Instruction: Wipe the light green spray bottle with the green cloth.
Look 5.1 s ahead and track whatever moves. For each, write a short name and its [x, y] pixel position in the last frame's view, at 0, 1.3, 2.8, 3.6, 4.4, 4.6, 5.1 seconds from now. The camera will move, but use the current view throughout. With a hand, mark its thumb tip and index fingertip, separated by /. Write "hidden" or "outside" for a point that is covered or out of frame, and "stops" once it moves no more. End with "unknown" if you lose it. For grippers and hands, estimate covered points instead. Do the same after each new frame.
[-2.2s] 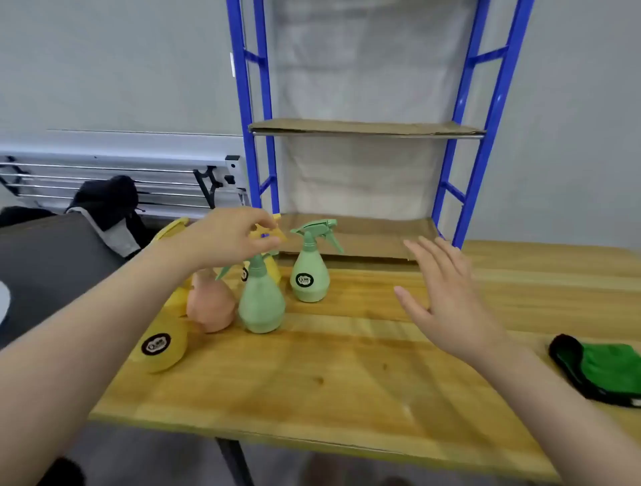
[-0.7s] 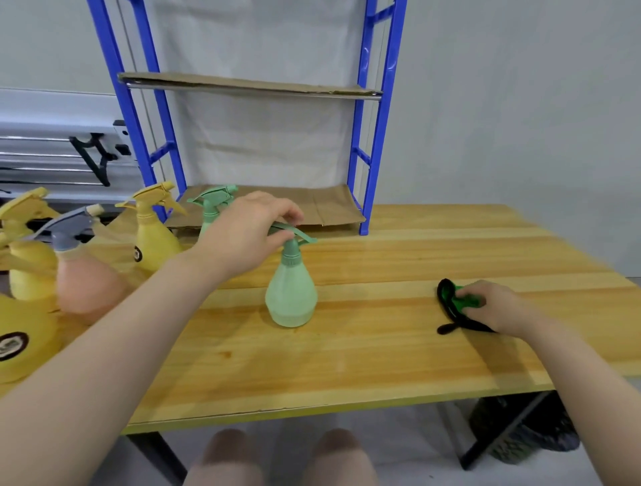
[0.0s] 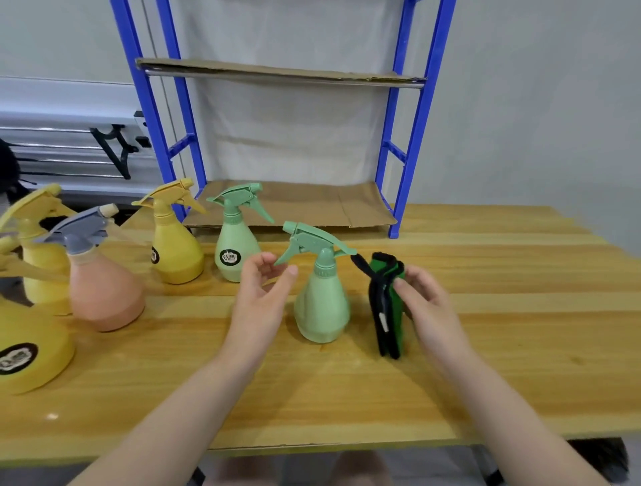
light green spray bottle: [322, 297] [294, 262] [320, 258] [297, 261] [303, 267] [298, 269] [289, 263]
green cloth with black trim: [388, 303] [309, 273] [314, 271] [300, 288] [322, 269] [309, 275] [308, 275]
left hand: [293, 265]/[281, 253] [281, 218]/[290, 218] [327, 253]/[313, 234] [299, 241]/[289, 230] [307, 238]/[310, 227] [305, 238]/[312, 225] [286, 227]/[296, 217]
right hand: [394, 284]/[386, 275] [299, 277]/[304, 244] [308, 252]/[321, 236] [294, 278]/[299, 253] [323, 240]/[318, 230] [315, 251]/[300, 242] [303, 255]/[300, 238]

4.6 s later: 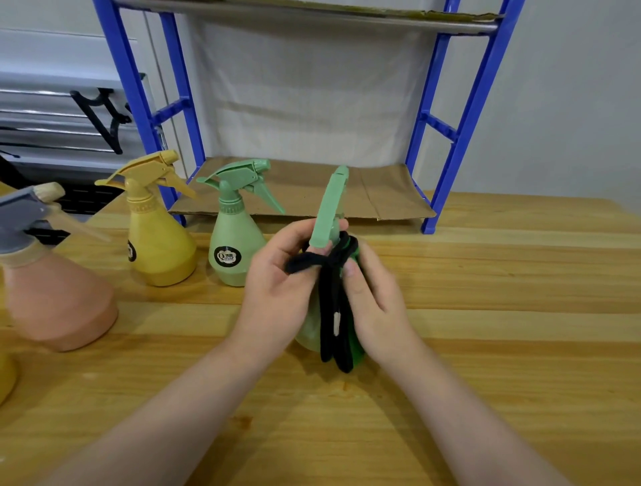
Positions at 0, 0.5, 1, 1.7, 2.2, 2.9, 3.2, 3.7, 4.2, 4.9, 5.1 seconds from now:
light green spray bottle: [319, 284] [306, 276] [290, 253] [323, 297] [331, 280] [301, 250] [315, 283] [304, 263] [325, 261] [321, 271] [317, 262]
green cloth with black trim: [339, 304] [337, 301] [328, 307] [336, 321] [330, 306] [337, 295] [332, 317] [341, 304] [369, 301] [372, 316] [367, 303]
left hand: [330, 241]/[339, 221] [304, 223]/[317, 208] [265, 198]/[286, 187] [329, 230]/[344, 252] [342, 254]/[345, 232] [259, 193]/[278, 178] [319, 229]/[335, 233] [289, 208]/[311, 198] [284, 201]/[309, 186] [300, 214]/[306, 203] [281, 214]/[290, 199]
right hand: [342, 258]/[321, 243] [326, 266]/[321, 238] [326, 273]/[318, 243] [324, 266]/[323, 242] [319, 278]/[340, 252] [321, 277]/[341, 225] [315, 282]/[309, 247] [333, 257]/[325, 246] [370, 242]/[340, 254] [349, 259]/[333, 269] [359, 225]/[343, 278]

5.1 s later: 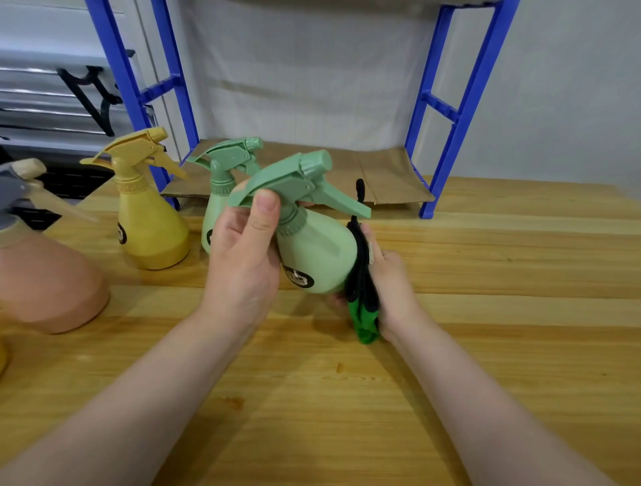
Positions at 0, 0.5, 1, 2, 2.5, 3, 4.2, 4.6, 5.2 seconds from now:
light green spray bottle: [311, 243] [300, 239] [301, 254] [314, 276] [316, 279] [311, 278] [305, 269] [302, 263] [311, 269]
green cloth with black trim: [363, 288] [341, 294] [394, 235] [340, 206] [340, 202] [342, 216] [350, 213] [371, 235] [367, 210]
left hand: [272, 192]/[282, 178] [265, 186]/[271, 173] [290, 194]/[301, 184] [306, 214]/[316, 199] [304, 209]/[316, 211] [306, 207]/[318, 209] [283, 199]/[295, 202] [288, 203]/[295, 202] [307, 207]/[308, 205]
right hand: [356, 206]/[339, 262] [349, 227]/[319, 264] [433, 194]/[397, 233] [303, 186]/[340, 177] [349, 136]/[354, 182] [343, 153]/[346, 196] [355, 177]/[339, 181] [342, 221]/[349, 229] [378, 174]/[362, 217]

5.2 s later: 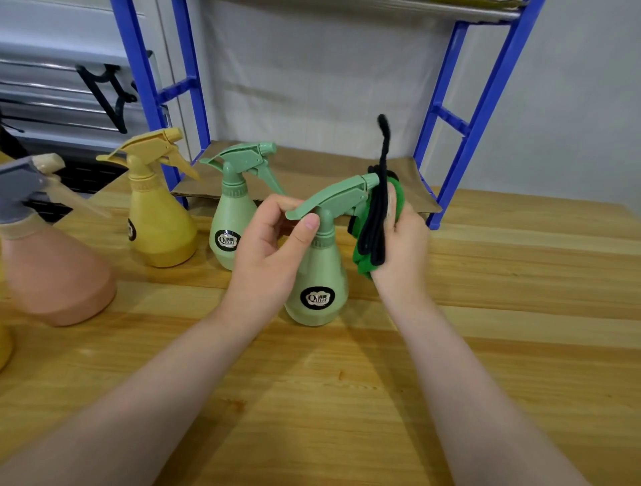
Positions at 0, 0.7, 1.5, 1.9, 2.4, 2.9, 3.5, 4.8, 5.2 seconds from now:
light green spray bottle: [319, 274] [308, 275] [321, 279] [327, 274] [327, 274] [327, 284] [321, 282] [314, 273] [332, 258]
green cloth with black trim: [376, 218] [352, 220] [408, 197] [432, 188] [349, 203] [332, 216] [342, 232] [370, 236] [387, 226]
left hand: [317, 213]/[319, 211] [315, 227]/[324, 214] [308, 207]/[314, 194] [309, 209]/[301, 208] [309, 213]/[306, 208] [304, 212]/[304, 217] [300, 212]/[313, 199] [295, 208]/[293, 208] [309, 217]/[309, 196]
right hand: [388, 183]/[369, 224] [374, 189]/[362, 184] [439, 156]/[402, 155] [480, 152]/[432, 139] [336, 193]/[354, 171] [313, 229]/[320, 185] [316, 206]/[324, 191] [354, 185]/[346, 196] [373, 186]/[370, 176]

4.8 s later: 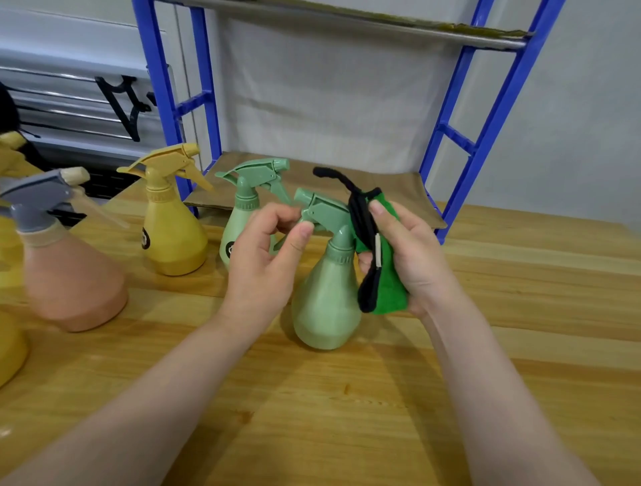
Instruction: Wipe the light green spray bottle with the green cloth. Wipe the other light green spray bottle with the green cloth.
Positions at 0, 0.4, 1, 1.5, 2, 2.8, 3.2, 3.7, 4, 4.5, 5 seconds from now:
light green spray bottle: [330, 292] [351, 281] [465, 263] [449, 260] stops
light green spray bottle: [240, 228] [240, 228] [240, 228] [240, 228] [240, 228] [257, 233] [291, 245] [301, 247] [310, 254] [312, 265] [288, 231]
green cloth with black trim: [379, 253] [395, 242] [504, 241] [509, 239] [458, 228] [355, 272] [359, 254] [356, 251] [361, 253] [329, 276] [319, 273]
left hand: [307, 223]/[305, 224] [321, 234]/[322, 213] [341, 250]/[345, 223] [332, 245]/[343, 231] [274, 219]/[273, 207] [265, 197]/[246, 185] [306, 203]/[286, 193] [289, 200]/[304, 190] [305, 212]/[320, 202] [319, 225]/[335, 215] [261, 182]/[279, 174]
right hand: [365, 203]/[357, 213] [382, 204]/[380, 194] [504, 207]/[507, 200] [520, 196]/[536, 194] [466, 181]/[490, 168] [357, 240]/[362, 234] [361, 237]/[370, 223] [371, 226]/[367, 214] [377, 225]/[370, 212] [319, 257]/[324, 216] [308, 262]/[329, 217]

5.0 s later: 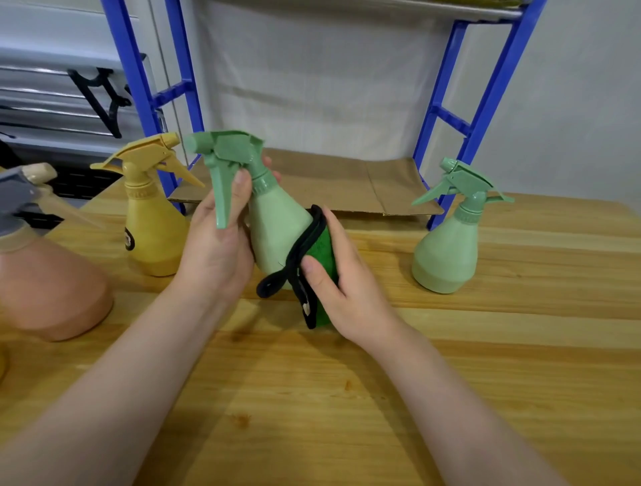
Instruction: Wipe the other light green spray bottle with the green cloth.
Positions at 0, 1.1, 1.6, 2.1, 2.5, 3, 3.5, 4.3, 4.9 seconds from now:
light green spray bottle: [277, 222] [318, 272] [337, 262] [327, 263] [307, 236] [301, 233] [317, 282] [327, 261] [297, 232]
green cloth with black trim: [314, 266] [330, 301] [332, 284] [324, 279] [324, 275] [329, 278] [325, 310] [321, 285] [315, 280]
right hand: [301, 256]/[322, 206] [306, 249]/[311, 217] [316, 243]/[332, 214] [304, 255]/[326, 215] [304, 262]/[329, 208] [322, 248]/[330, 208] [302, 260]/[299, 230] [313, 250]/[337, 217] [295, 261]/[334, 203]

